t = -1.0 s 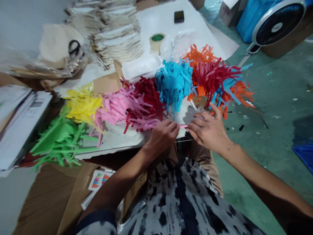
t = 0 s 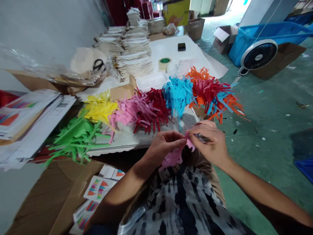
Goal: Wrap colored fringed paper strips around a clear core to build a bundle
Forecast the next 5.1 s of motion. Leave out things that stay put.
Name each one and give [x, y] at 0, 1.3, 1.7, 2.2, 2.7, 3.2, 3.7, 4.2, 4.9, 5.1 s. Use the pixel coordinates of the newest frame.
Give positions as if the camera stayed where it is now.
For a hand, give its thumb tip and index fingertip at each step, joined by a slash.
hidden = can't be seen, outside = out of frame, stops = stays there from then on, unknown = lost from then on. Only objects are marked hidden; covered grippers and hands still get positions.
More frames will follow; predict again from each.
pink fringed paper strip: [175, 154] [158, 153] [155, 149] [163, 146] [171, 150] [173, 147] [174, 148] [174, 147] [180, 154] [182, 152]
thin clear tie: hidden hidden [150, 82] [149, 120] [171, 125] [176, 132] [177, 133] hidden hidden hidden
left hand: [190, 142]/[186, 141] [146, 128]/[148, 131] [140, 125]/[142, 127] [150, 125]/[151, 126] [167, 135]/[168, 136] [176, 138]/[176, 138] [179, 138]/[179, 140] [181, 135]/[179, 137] [185, 140]/[185, 145] [187, 140]/[187, 144]
right hand: [189, 133]/[187, 135] [156, 88]/[156, 86] [147, 79]/[149, 79] [153, 123]/[148, 123] [172, 126]/[173, 126] [181, 132]/[182, 132] [181, 133]/[181, 134] [181, 134]/[179, 133] [193, 130]/[191, 131] [187, 133]/[184, 139]

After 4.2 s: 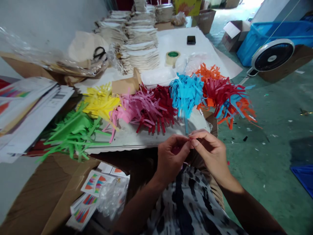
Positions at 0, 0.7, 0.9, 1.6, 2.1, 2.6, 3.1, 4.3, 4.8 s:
pink fringed paper strip: [178, 149] [186, 157] [187, 156] [209, 91] stops
pink fringed paper strip: hidden hidden hidden hidden hidden [124, 108] [120, 108] [119, 106] [133, 93]
left hand: [194, 143]/[191, 144] [198, 149]/[195, 153] [199, 148]/[198, 151] [135, 132]/[138, 131] [119, 128]/[120, 119] [115, 127]/[116, 115] [118, 123]/[117, 117] [118, 118]/[121, 116] [120, 120]/[125, 118]
right hand: [193, 141]/[190, 139] [208, 138]/[204, 138] [201, 141]/[195, 147] [196, 115]/[197, 105] [104, 186]/[112, 182] [127, 118]/[128, 119] [123, 116]/[123, 118] [120, 106]/[119, 107] [146, 68]/[149, 66]

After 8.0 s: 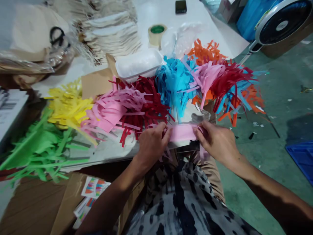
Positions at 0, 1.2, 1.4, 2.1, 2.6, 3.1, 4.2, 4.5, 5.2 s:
pink fringed paper strip: [182, 133] [196, 132] [191, 131] [191, 131] [190, 131] [193, 131] [185, 128] [183, 127] [188, 127]
left hand: [169, 129]/[166, 133] [181, 142]/[190, 139] [181, 144]/[189, 140] [183, 145]/[192, 141] [185, 140]/[188, 138] [184, 137]/[185, 137] [173, 126]/[168, 129] [174, 127]/[169, 128] [180, 137]/[186, 132]
right hand: [196, 130]/[199, 132] [242, 138]/[227, 126] [200, 154]/[189, 141] [199, 143]/[191, 137] [198, 142]/[194, 136] [199, 135]/[198, 132] [197, 128]/[201, 125] [195, 137]/[187, 133] [197, 132]/[193, 128]

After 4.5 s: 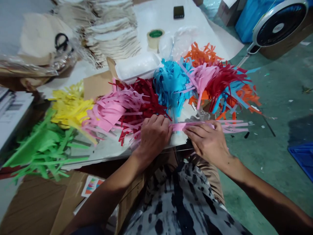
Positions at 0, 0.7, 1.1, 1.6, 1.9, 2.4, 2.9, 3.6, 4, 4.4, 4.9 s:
left hand: [170, 126]/[166, 128] [176, 136]/[182, 131] [175, 134]/[177, 131] [180, 126]/[182, 129] [179, 127]/[180, 130] [171, 129]/[171, 131] [167, 125]/[165, 127] [168, 129]/[175, 129] [172, 129]/[175, 130] [178, 125]/[177, 127] [171, 123]/[168, 125]
right hand: [190, 136]/[182, 132] [193, 131]/[189, 128] [192, 130]/[189, 128] [185, 131]/[189, 127] [190, 127]/[192, 128] [193, 127]/[194, 127] [192, 125]/[195, 127] [196, 128]/[189, 126] [197, 128]/[195, 127] [188, 126]/[189, 125] [190, 123]/[194, 123]

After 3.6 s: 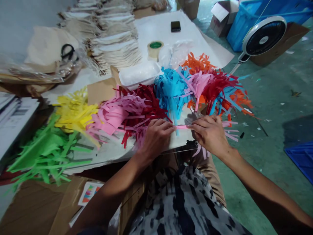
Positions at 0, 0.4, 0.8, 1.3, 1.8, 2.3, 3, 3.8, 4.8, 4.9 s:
pink fringed paper strip: [181, 127] [184, 127] [182, 126] [180, 127] [179, 126] [180, 130] [178, 195] [176, 188] [142, 163] [138, 163]
left hand: [169, 131]/[175, 131] [173, 131]/[175, 132] [178, 127]/[177, 129] [171, 126]/[168, 127] [169, 127]/[173, 127] [174, 131]/[172, 134] [195, 172]/[194, 173] [184, 167]/[180, 170] [148, 150]/[148, 152] [144, 148]/[145, 153]
right hand: [195, 129]/[188, 128] [196, 130]/[194, 129] [187, 128]/[188, 127] [189, 125]/[193, 125] [192, 128]/[185, 125] [184, 130]/[189, 132] [198, 158]/[190, 158] [182, 159]/[182, 161] [142, 76]/[144, 76] [142, 78]/[146, 77]

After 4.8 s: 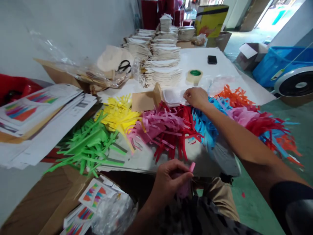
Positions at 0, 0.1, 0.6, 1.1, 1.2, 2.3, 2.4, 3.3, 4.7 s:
pink fringed paper strip: [185, 185] [179, 183] [180, 183] [204, 219] [219, 228] [228, 229] [231, 229] [247, 213] [223, 115]
thin clear tie: hidden [183, 104] [184, 101] [230, 179] [244, 208] hidden hidden hidden hidden
left hand: [194, 173]/[190, 175] [189, 170]/[186, 174] [191, 176]/[189, 186] [210, 190]/[208, 181] [228, 204]/[229, 201] outside/[250, 225] [248, 234]/[251, 226] [246, 201]/[236, 211] [121, 137]/[125, 128]
right hand: [185, 97]/[186, 96] [183, 98]/[185, 97] [187, 92]/[187, 93] [236, 185]/[239, 196] [255, 209]/[256, 217] [256, 228]/outside [253, 229]/outside [266, 198]/[253, 194] outside

